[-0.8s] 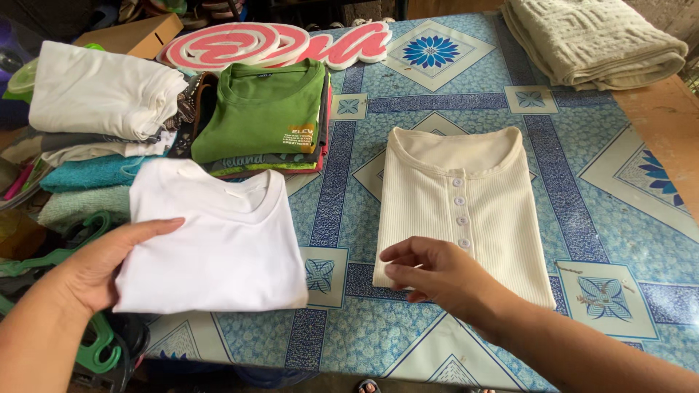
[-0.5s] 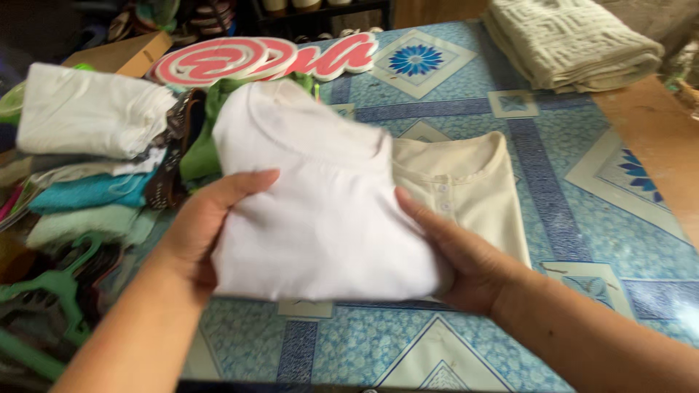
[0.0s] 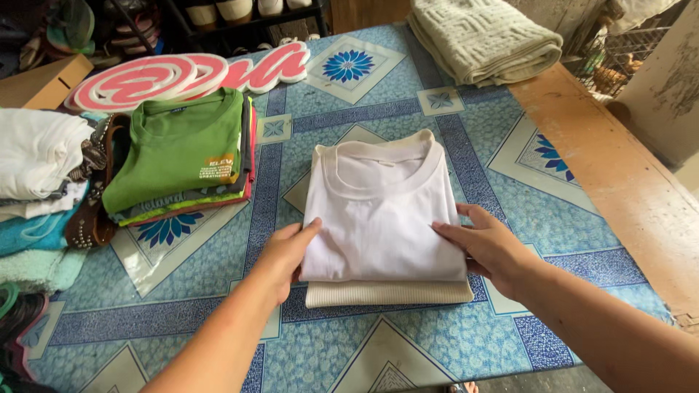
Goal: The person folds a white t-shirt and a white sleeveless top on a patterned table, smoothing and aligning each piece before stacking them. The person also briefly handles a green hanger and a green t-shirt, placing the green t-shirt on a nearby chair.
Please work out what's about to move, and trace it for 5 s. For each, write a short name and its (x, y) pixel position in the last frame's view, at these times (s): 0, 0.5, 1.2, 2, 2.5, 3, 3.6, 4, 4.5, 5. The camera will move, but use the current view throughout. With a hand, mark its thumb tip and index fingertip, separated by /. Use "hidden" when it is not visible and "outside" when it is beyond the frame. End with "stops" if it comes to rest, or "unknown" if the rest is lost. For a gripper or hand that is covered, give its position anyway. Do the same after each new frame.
stack of folded shirts with green t-shirt on top: (183, 155) (183, 155) (183, 155) (160, 136) (154, 170) (180, 188) (97, 218) outside outside outside
left hand: (321, 217)/(328, 227) (363, 226)/(344, 186) (241, 252)/(218, 256) (146, 177)/(162, 196) (153, 252)/(161, 257) (144, 195)/(157, 228) outside/(89, 253) outside outside outside
right hand: (432, 223)/(442, 215) (400, 217)/(404, 171) (396, 203)/(391, 177) (228, 149)/(245, 160) (263, 195)/(278, 202) (232, 159)/(246, 179) (196, 163)/(229, 200) outside outside outside

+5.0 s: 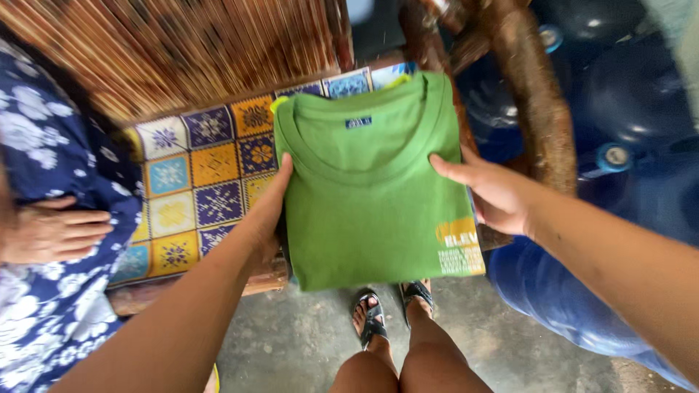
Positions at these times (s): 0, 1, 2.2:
stack of folded shirts with green t-shirt on top: (374, 188) (328, 142) (547, 72)
left hand: (288, 154)/(319, 177) (295, 227)/(333, 193) outside
right hand: (433, 159)/(431, 138) (391, 216)/(351, 175) outside

